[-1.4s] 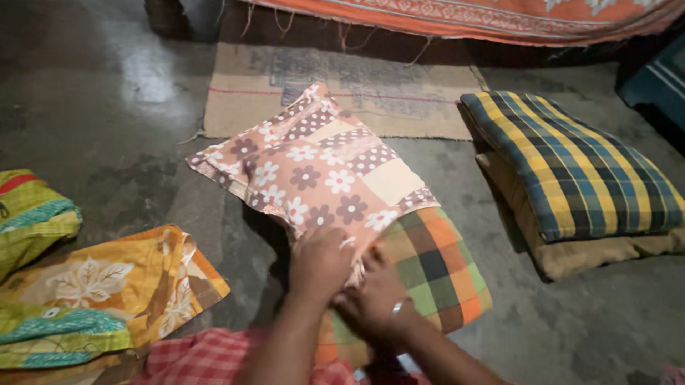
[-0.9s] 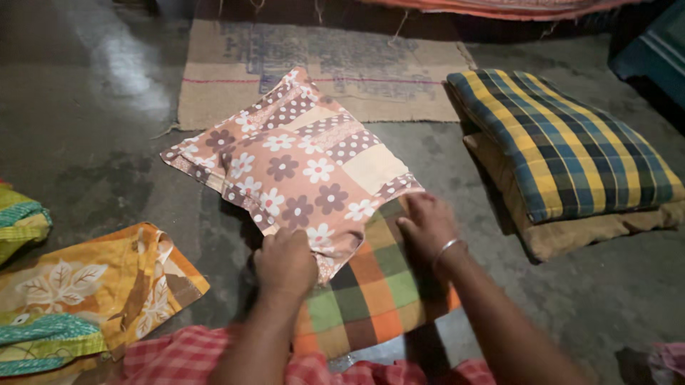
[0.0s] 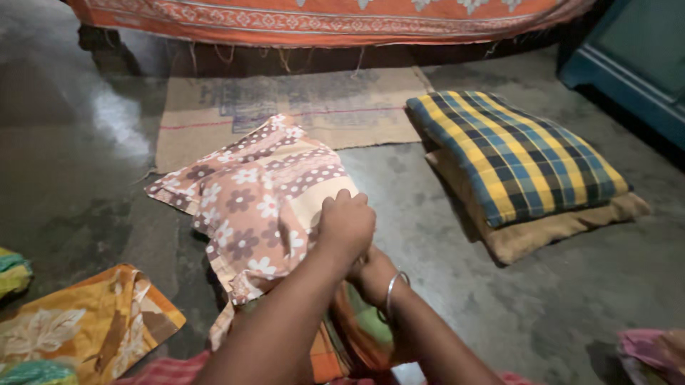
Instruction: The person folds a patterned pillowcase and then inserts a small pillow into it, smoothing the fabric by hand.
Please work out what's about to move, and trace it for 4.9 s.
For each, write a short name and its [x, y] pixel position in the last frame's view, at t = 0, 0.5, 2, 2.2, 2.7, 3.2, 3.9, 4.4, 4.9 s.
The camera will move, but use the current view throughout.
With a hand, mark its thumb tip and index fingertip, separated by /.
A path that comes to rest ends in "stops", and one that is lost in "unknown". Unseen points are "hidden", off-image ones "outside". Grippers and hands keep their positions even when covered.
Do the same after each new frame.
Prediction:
pink floral pillowcase: [262, 203] [266, 196] [310, 194] [308, 193] [298, 187] [265, 193] [277, 192] [276, 198] [275, 199]
orange and green checked pillow: [348, 326] [346, 320] [357, 285] [360, 281] [325, 272] [317, 267] [309, 290] [291, 293] [280, 285]
left hand: [367, 222]/[365, 221] [367, 232]/[363, 233] [276, 268]/[273, 275] [281, 272]/[285, 265] [260, 253]/[282, 246] [201, 243]/[219, 262] [303, 262]/[288, 231] [380, 267]/[364, 255] [358, 237]/[348, 223]
right hand: [337, 265]/[339, 245] [341, 268]/[347, 234] [312, 373]/[298, 298] [315, 312]/[297, 276] [290, 282]/[293, 238] [259, 266]/[262, 236] [347, 264]/[343, 246] [360, 240]/[354, 232] [375, 250]/[373, 251]

